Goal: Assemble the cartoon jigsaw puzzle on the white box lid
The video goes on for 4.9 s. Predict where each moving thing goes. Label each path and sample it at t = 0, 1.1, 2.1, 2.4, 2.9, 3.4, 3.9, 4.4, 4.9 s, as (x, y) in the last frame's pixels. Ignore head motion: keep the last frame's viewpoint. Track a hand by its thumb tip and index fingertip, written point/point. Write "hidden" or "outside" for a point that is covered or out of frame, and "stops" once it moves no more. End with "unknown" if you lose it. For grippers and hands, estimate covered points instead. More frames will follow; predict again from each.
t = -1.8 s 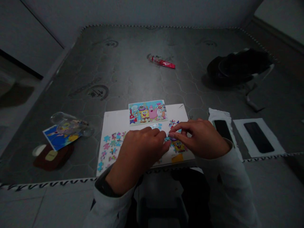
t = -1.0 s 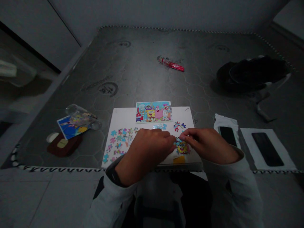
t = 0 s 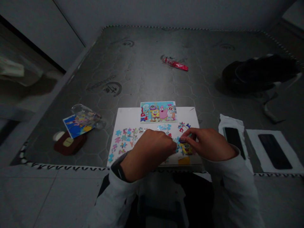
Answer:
left hand: (171, 147)/(167, 149) (177, 151)/(172, 150) (178, 155)/(173, 149) (177, 153)/(174, 150) (177, 154)/(176, 154) (170, 152)/(170, 153) (159, 141)/(154, 142) (154, 138)/(153, 141) (154, 140)/(156, 141)
right hand: (184, 137)/(184, 140) (183, 145)/(184, 145) (183, 145)/(184, 145) (184, 145)/(184, 145) (182, 149)/(183, 144) (183, 149)/(182, 146) (185, 150)/(185, 146) (169, 140)/(167, 146) (165, 140)/(166, 143)

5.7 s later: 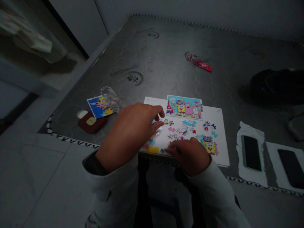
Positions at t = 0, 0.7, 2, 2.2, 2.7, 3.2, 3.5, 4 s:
left hand: (162, 122)/(161, 117) (144, 120)/(144, 118) (194, 134)/(193, 133) (197, 138)/(197, 137) (200, 142)/(199, 137) (194, 139)/(194, 134) (187, 132)/(184, 128) (188, 138)/(190, 131)

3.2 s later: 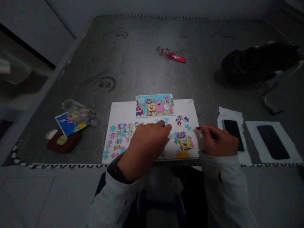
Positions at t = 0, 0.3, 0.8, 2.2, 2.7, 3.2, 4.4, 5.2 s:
left hand: (166, 137)/(166, 132) (156, 132)/(156, 128) (160, 138)/(164, 130) (147, 138)/(152, 132) (155, 140)/(158, 139) (159, 137)/(160, 140) (148, 133)/(149, 127) (148, 132)/(149, 126)
right hand: (201, 126)/(198, 128) (195, 126)/(195, 127) (188, 127)/(190, 127) (190, 125)/(192, 126) (191, 123)/(191, 126) (191, 123)/(189, 127) (190, 124)/(190, 126) (189, 124)/(191, 125)

